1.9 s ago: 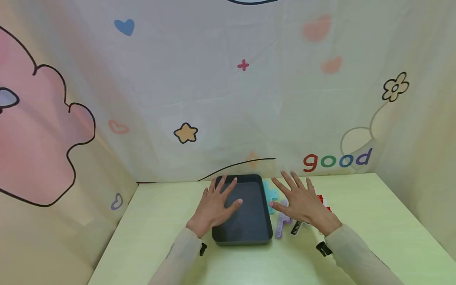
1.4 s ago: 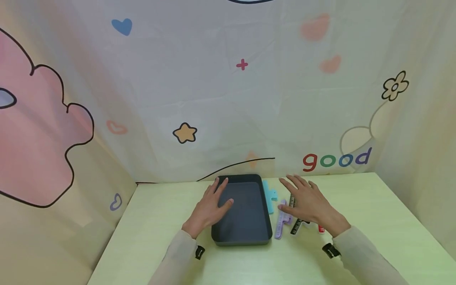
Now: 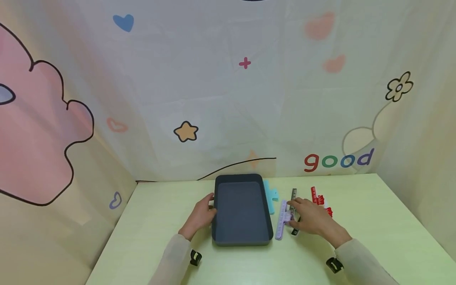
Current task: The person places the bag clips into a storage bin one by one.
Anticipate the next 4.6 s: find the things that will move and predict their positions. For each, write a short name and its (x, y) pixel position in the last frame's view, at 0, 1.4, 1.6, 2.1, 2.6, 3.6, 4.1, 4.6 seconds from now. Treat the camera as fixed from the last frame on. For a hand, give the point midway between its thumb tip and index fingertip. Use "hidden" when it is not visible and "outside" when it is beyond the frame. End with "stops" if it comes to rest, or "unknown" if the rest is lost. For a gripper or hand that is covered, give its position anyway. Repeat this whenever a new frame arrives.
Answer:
lavender bag clip: (283, 219) (284, 219) (283, 218) (285, 216) (280, 206) (256, 191) (247, 187) (239, 187)
right hand: (286, 209) (283, 212) (283, 213) (285, 210) (281, 200) (259, 186) (250, 183) (242, 182)

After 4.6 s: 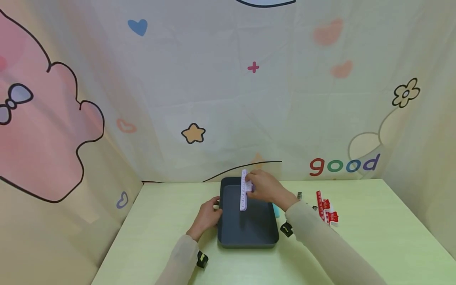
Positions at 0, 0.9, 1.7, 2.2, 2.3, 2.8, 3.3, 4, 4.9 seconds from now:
lavender bag clip: (245, 189) (233, 195) (231, 200) stops
right hand: (248, 184) (236, 190) (233, 195) (234, 194) (233, 191) (238, 183) (249, 180) (268, 178) (279, 187)

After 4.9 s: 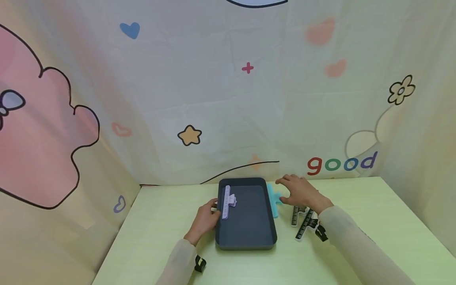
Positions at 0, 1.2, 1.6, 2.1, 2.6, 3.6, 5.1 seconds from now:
light blue bag clip: (274, 199) (273, 199) (273, 199) (275, 198) (278, 191) (260, 186) (244, 196)
right hand: (277, 187) (274, 196) (273, 196) (276, 194) (279, 188) (263, 182) (249, 192)

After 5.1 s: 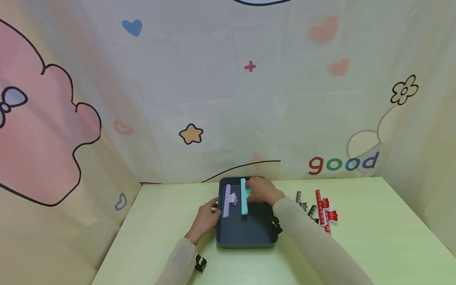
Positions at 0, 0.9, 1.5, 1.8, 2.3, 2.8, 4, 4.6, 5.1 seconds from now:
right hand: (250, 191) (246, 195) (247, 185) (251, 183) (260, 183) (274, 185) (298, 197) (300, 204) (299, 205)

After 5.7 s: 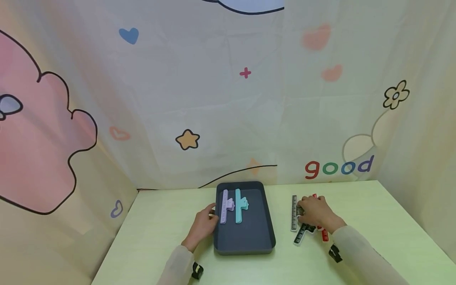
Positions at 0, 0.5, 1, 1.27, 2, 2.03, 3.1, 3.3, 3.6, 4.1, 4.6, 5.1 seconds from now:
gray lettered bag clip: (295, 212) (294, 209) (291, 201) (285, 197) (265, 193) (264, 194) (254, 199) (253, 202) stops
right hand: (296, 209) (295, 205) (291, 198) (286, 194) (268, 190) (267, 190) (255, 196) (254, 197) (254, 198) (252, 197) (256, 193) (265, 191)

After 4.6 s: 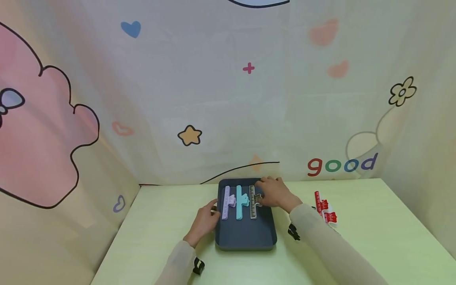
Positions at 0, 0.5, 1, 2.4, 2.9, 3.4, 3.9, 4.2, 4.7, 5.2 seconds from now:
right hand: (258, 190) (267, 188) (284, 188) (315, 197) (320, 201) (319, 204) (318, 203) (318, 204) (318, 204) (316, 197)

